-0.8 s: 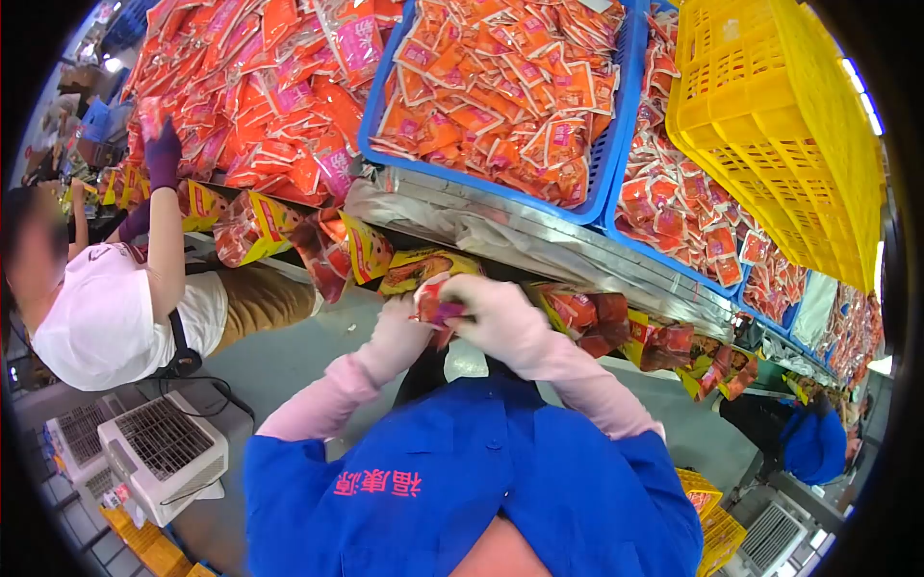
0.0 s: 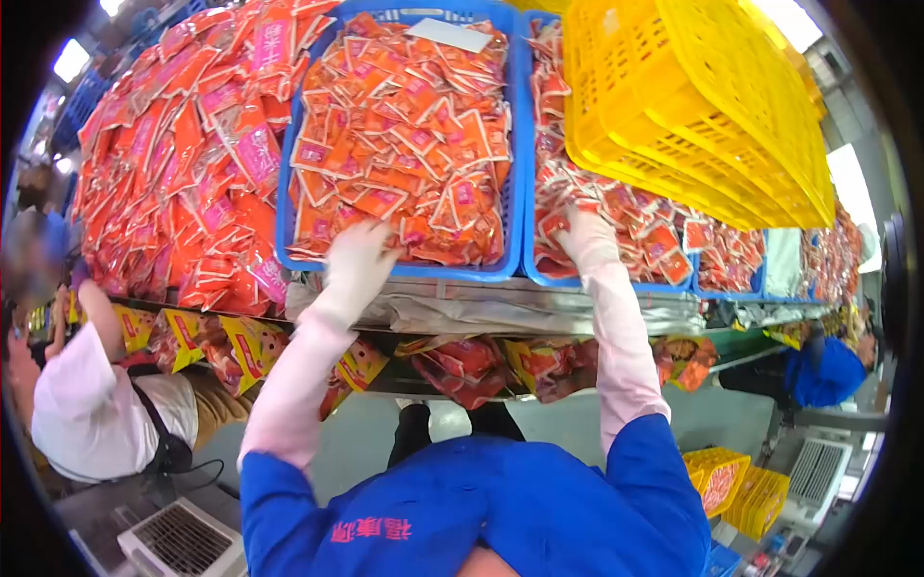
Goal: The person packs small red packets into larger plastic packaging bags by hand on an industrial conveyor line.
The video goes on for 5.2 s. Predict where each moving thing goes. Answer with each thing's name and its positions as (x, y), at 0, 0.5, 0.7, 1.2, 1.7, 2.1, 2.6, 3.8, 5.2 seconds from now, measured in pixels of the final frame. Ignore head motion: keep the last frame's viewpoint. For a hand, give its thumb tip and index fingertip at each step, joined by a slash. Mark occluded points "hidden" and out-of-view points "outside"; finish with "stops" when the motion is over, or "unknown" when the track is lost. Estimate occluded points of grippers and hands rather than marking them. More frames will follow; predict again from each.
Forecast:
small red packet: hidden (583, 229) (395, 372) hidden hidden hidden hidden hidden hidden
yellow and red packaging bag: (461, 368) (461, 368) (379, 370) (351, 354) (264, 346) (264, 346) (264, 346) (264, 346) hidden
yellow and red packaging bag: (554, 366) (554, 366) (554, 366) (554, 366) (554, 366) (554, 366) (312, 350) (234, 364) hidden
yellow and red packaging bag: hidden hidden hidden (558, 370) (558, 370) (558, 370) (558, 370) (558, 370) (499, 378)
left hand: (398, 252)/(388, 235) (382, 353)/(397, 331) (387, 386)/(379, 367) (346, 406)/(343, 402) (471, 200)/(455, 181) (343, 335)/(354, 318) (318, 401)/(317, 390) (322, 319)/(334, 295) (347, 227)/(341, 214)
right hand: (558, 232)/(565, 215) (571, 244)/(573, 227) (390, 371)/(388, 348) (363, 390)/(361, 384) (555, 203)/(565, 195) (562, 256)/(563, 249) (340, 371)/(339, 367) (586, 219)/(584, 217) (553, 379)/(547, 365)

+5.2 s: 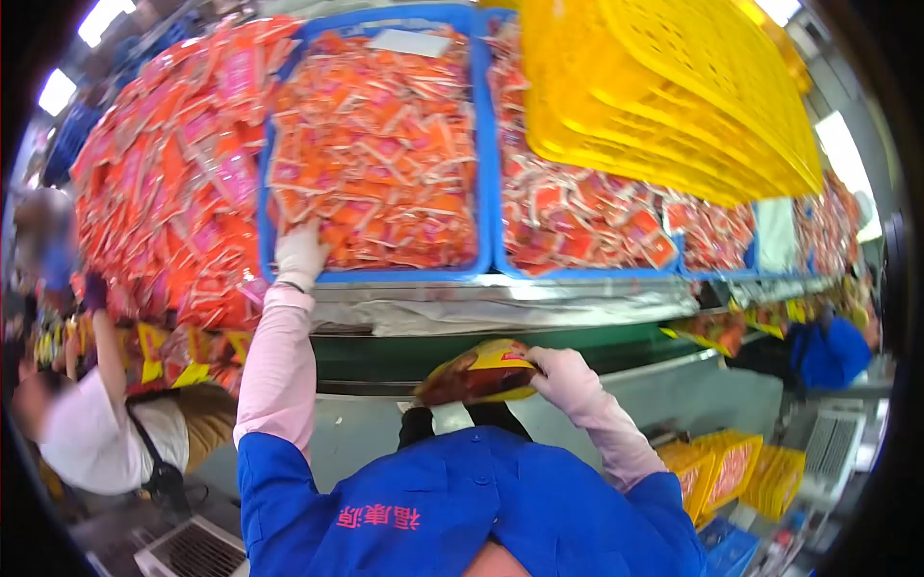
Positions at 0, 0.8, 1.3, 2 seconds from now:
yellow and red packaging bag: (479, 375) (470, 381) (419, 357) (387, 369)
left hand: (325, 239)/(318, 227) (446, 410)/(455, 388) (396, 415)/(398, 415) (380, 96)/(350, 83)
right hand: (531, 373)/(526, 359) (494, 355)/(479, 336) (426, 388)/(430, 383) (557, 254)/(562, 228)

